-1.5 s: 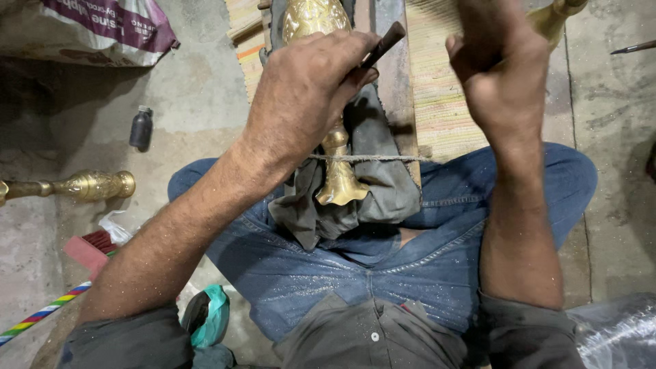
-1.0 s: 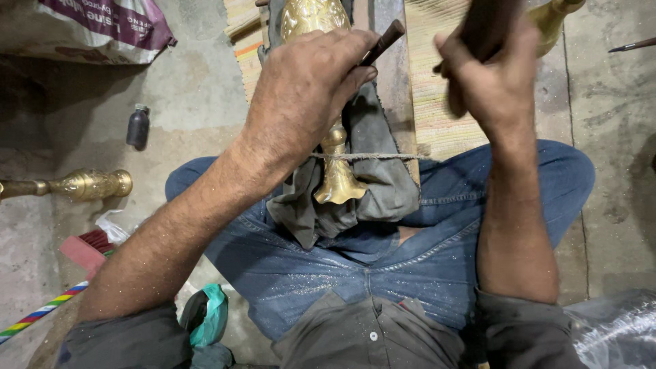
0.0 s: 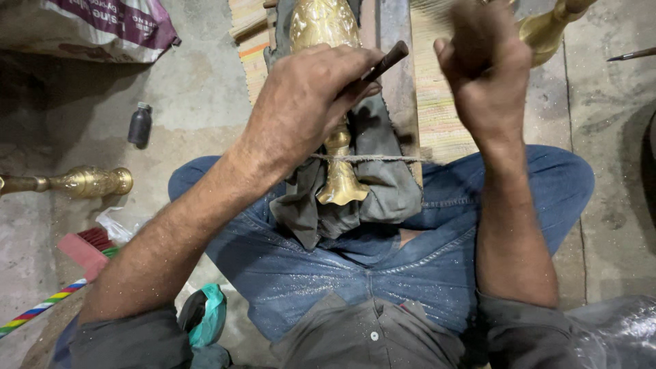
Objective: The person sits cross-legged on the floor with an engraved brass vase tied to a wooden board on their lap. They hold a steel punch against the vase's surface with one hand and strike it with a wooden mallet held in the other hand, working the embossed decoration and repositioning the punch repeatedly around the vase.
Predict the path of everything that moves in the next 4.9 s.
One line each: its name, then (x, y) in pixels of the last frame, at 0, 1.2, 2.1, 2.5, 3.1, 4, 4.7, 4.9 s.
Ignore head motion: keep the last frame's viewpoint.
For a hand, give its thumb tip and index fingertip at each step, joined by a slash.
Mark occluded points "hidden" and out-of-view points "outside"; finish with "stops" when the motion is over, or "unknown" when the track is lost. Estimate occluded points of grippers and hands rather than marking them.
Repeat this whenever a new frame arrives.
steel punch: (369, 76) (373, 71) (368, 76) (368, 77) (366, 80) (361, 89) (303, 50) (234, 43)
wooden mallet: (472, 36) (460, 30) (446, 42) (470, 45) (505, 28) (519, 29) (473, 36) (414, 12)
left hand: (376, 90)/(375, 58) (378, 88)/(377, 56) (378, 93)/(377, 58) (375, 95)/(376, 60) (370, 99)/(372, 60) (362, 108)/(367, 73) (321, 79)/(322, 51) (255, 55)/(244, 31)
right hand: (448, 52)/(464, 50) (450, 43)/(466, 33) (449, 48)/(463, 37) (446, 44)/(471, 33) (452, 50)/(474, 27) (451, 53)/(470, 41) (438, 55)/(464, 18) (375, 54)/outside

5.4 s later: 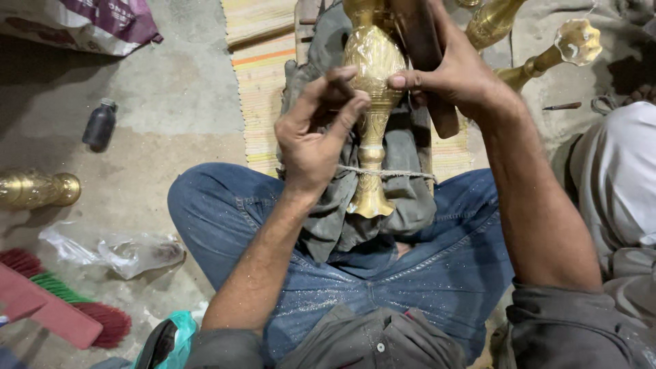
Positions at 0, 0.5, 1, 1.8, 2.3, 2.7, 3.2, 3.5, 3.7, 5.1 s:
steel punch: (343, 88) (367, 90) (362, 91) (360, 85) (360, 87) (360, 92) (358, 95) (358, 100) (361, 103) (363, 112)
wooden mallet: (423, 49) (425, 51) (436, 48) (485, 38) (440, 39) (492, 52) (425, 60) (415, 62) (416, 66) (431, 75)
engraved brass vase: (373, 94) (387, 104) stops
left hand: (361, 104)/(349, 78) (378, 109)/(367, 76) (374, 106)/(365, 76) (373, 102)/(362, 80) (372, 107)/(356, 73) (372, 107)/(357, 81) (370, 108)/(356, 79) (371, 111)/(357, 88) (373, 114)/(356, 87) (374, 121)/(361, 98)
right hand: (387, 88)/outside (445, 59)/(460, 21) (484, 53)/(488, 51) (479, 54)/(486, 45) (472, 56)/(482, 44) (468, 57)/(481, 50) (475, 63)/(480, 58) (475, 66)/(481, 61) (474, 75)/(482, 69) (479, 95)/(478, 88)

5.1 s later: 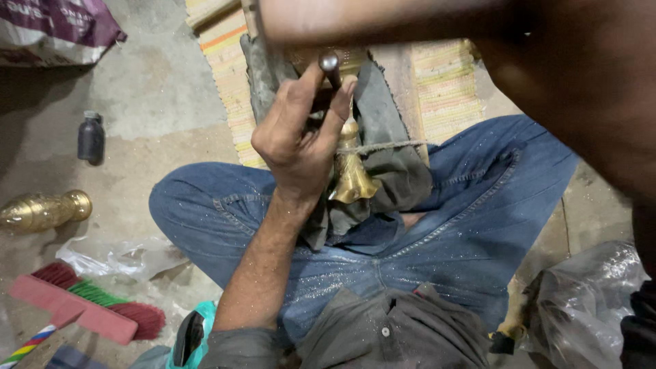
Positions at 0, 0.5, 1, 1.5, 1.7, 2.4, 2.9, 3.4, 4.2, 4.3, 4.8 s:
steel punch: (334, 79) (340, 85) (207, 52) (267, 55) (309, 50) (366, 52) (362, 41) (364, 40) (362, 42) stops
wooden mallet: (405, 17) outside outside outside (399, 3) (528, 6) (523, 12) (497, 14) (487, 7) (511, 12) (455, 17)
engraved brass vase: (340, 74) (340, 74) (335, 62) (327, 60) (332, 54) (338, 76) stops
left hand: (349, 87)/(328, 63) (351, 93)/(330, 71) (218, 48)/(200, 29) (281, 56)/(270, 31) (327, 65)/(308, 30) (373, 64)/(371, 26) (376, 57)/(367, 13) (375, 55)/(371, 6) (376, 57)/(369, 10) stops
right hand: (468, 32)/(465, 22) (474, 33)/(460, 11) (335, 36)/outside (347, 38)/outside (350, 33)/outside (475, 21)/outside (476, 37)/(506, 7) (484, 34)/(504, 12) (472, 34)/(488, 9) (467, 32)/(482, 12) (497, 43)/(487, 14)

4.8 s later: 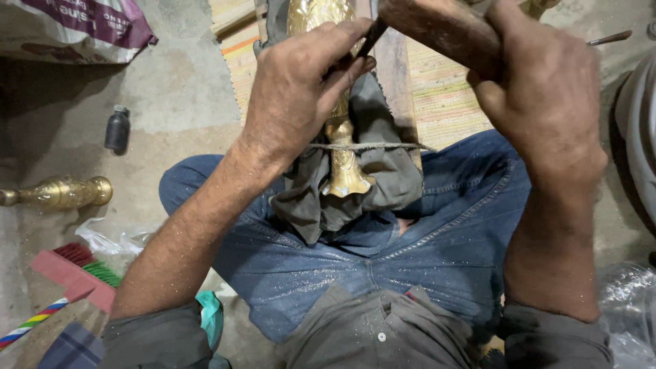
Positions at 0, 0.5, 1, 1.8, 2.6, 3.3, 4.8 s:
steel punch: (362, 53) (361, 57) (360, 67) (363, 65) (366, 62) (366, 67) (358, 75)
wooden mallet: (451, 31) (447, 29) (478, 22) (455, 33) (537, 29) (545, 29) (440, 36)
left hand: (371, 68)/(368, 24) (367, 73)/(366, 30) (368, 84)/(364, 41) (370, 84)/(366, 44) (375, 79)/(372, 38) (370, 86)/(367, 45) (361, 99)/(355, 59)
right hand: (491, 57)/(480, 29) (481, 65)/(486, 44) (476, 54)/(492, 38) (486, 47)/(505, 38) (488, 67)/(491, 48) (497, 64)/(493, 40) (483, 70)/(491, 51)

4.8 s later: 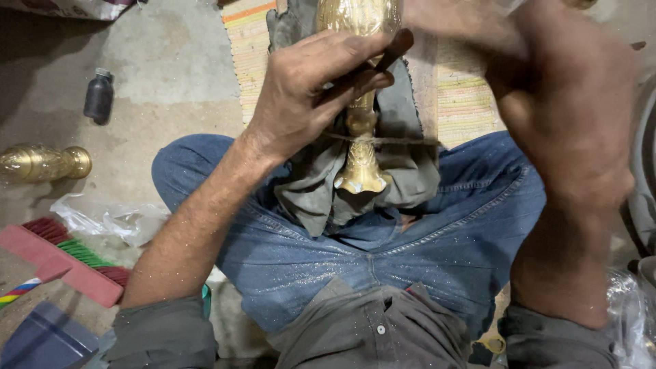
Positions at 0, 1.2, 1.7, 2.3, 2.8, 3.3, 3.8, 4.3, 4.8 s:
steel punch: (385, 62) (362, 49) (368, 45) (366, 45) (367, 46) (368, 50) (367, 47) stops
wooden mallet: (474, 28) (449, 18) (472, 12) (510, 20) (527, 21) (510, 21) (490, 22) (436, 15) (438, 13)
left hand: (385, 88)/(386, 44) (363, 71)/(355, 30) (373, 70)/(366, 25) (372, 69)/(363, 27) (373, 72)/(366, 28) (374, 72)/(366, 29) (373, 70)/(365, 29) (371, 68)/(359, 26) (369, 70)/(355, 29)
right hand: (513, 68)/(528, 49) (504, 46)/(507, 21) (509, 22)/(518, 33) (505, 32)/(524, 19) (511, 27)/(510, 46) (509, 28)/(509, 48) (506, 31)/(512, 35) (502, 28)/(510, 22) (502, 25)/(518, 12)

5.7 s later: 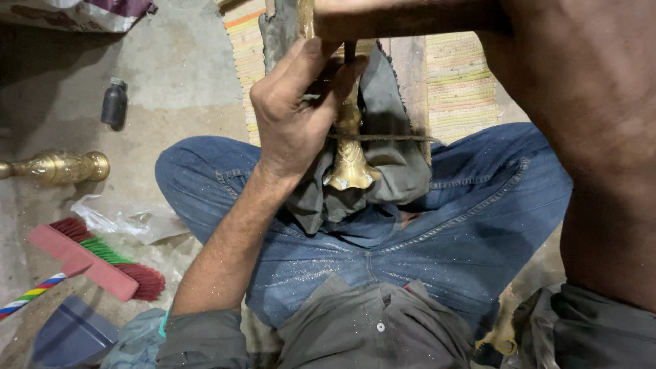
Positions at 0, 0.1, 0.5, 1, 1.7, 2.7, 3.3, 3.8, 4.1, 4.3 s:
steel punch: (350, 51) (347, 46) (346, 48) (345, 53) (344, 52) (342, 51) (343, 54) (340, 54) (342, 53) (334, 54)
wooden mallet: (415, 16) (494, 10) (416, 11) (410, 19) (410, 15) (470, 14) (406, 19) (406, 13) (466, 0) (396, 4)
left hand: (359, 67)/(344, 32) (358, 67)/(341, 31) (356, 68)/(339, 32) (357, 68)/(340, 33) (355, 69)/(341, 33) (355, 72)/(340, 37) (353, 71)/(336, 36) (351, 73)/(339, 40) (352, 75)/(338, 41) (344, 68)/(327, 39)
right hand: (477, 14)/(492, 13) (476, 14)/(491, 13) (475, 11)/(494, 11) (477, 19)/(487, 18) (477, 15)/(492, 5) (462, 14)/(478, 22) (470, 14)/(490, 18) (463, 22)/(483, 23) (456, 35)/(474, 34) (456, 11)/(473, 11)

